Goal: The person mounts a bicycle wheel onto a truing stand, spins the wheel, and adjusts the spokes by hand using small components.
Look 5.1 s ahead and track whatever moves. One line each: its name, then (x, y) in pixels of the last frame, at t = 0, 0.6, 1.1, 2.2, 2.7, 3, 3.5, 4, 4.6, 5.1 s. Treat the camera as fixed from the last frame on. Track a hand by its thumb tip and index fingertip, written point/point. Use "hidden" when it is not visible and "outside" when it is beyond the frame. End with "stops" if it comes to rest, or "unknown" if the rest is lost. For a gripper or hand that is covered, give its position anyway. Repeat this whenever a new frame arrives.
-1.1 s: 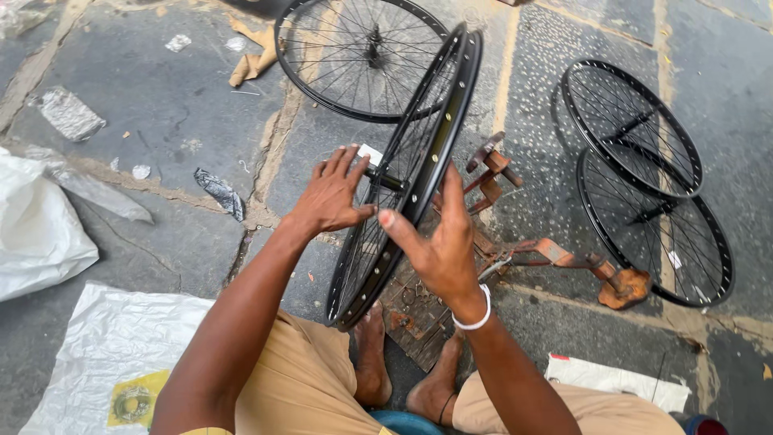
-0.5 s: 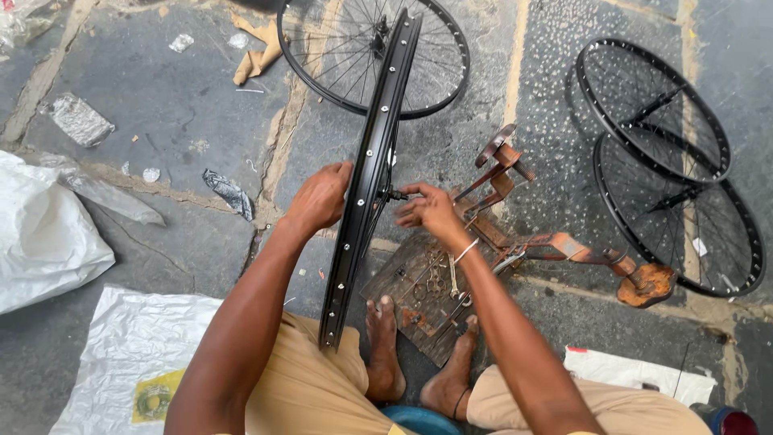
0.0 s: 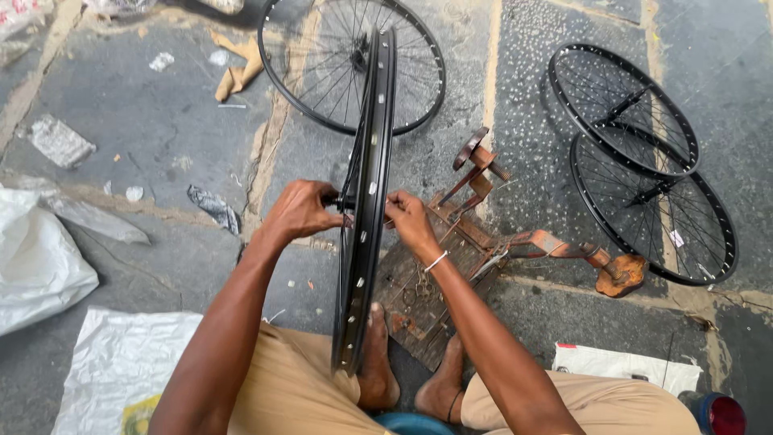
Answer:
black spoked bicycle wheel: (362, 202) (361, 191) (370, 192) (368, 194) (360, 195) (359, 195) (351, 198) (343, 199) stops
left hand: (353, 212)/(331, 195) (328, 168)/(326, 200) (332, 170)/(327, 203) (331, 170)/(324, 202) (326, 171)/(321, 198) (323, 172)/(318, 198) (320, 174)/(318, 198) (319, 174)/(329, 191) (309, 175)/(327, 191) (306, 178)/(321, 192)
right hand: (384, 194)/(382, 202) (389, 182)/(387, 201) (398, 183)/(394, 202) (394, 184)/(394, 204) (383, 189)/(384, 206) (379, 186)/(381, 207) (376, 185)/(376, 212) (374, 183)/(372, 212) (389, 170)/(381, 179) (373, 191)/(375, 193)

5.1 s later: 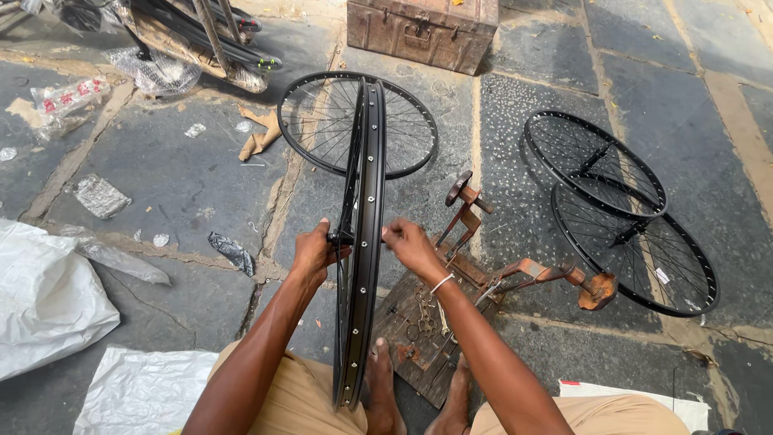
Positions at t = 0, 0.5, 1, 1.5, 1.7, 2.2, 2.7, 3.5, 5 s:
black spoked bicycle wheel: (360, 239) (288, 201) (205, 240) stops
black spoked bicycle wheel: (358, 124) (358, 124) (358, 124) (358, 124) (364, 116) (345, 121) (374, 190) (356, 202) (512, 244)
left hand: (324, 220)/(337, 232) (248, 181)/(247, 207) (209, 217)/(195, 235) (322, 155)/(316, 168) (346, 154)/(335, 168) (293, 108)/(278, 110) (310, 135)/(311, 157) (348, 196)/(353, 212) (502, 245)/(499, 249)
right hand: (385, 229)/(387, 231) (482, 334)/(477, 334) (472, 363)/(471, 360) (473, 361)/(471, 369) (478, 357)/(473, 361) (469, 328)/(467, 324) (495, 187)/(486, 198) (488, 349)/(492, 340) (573, 350)/(572, 341)

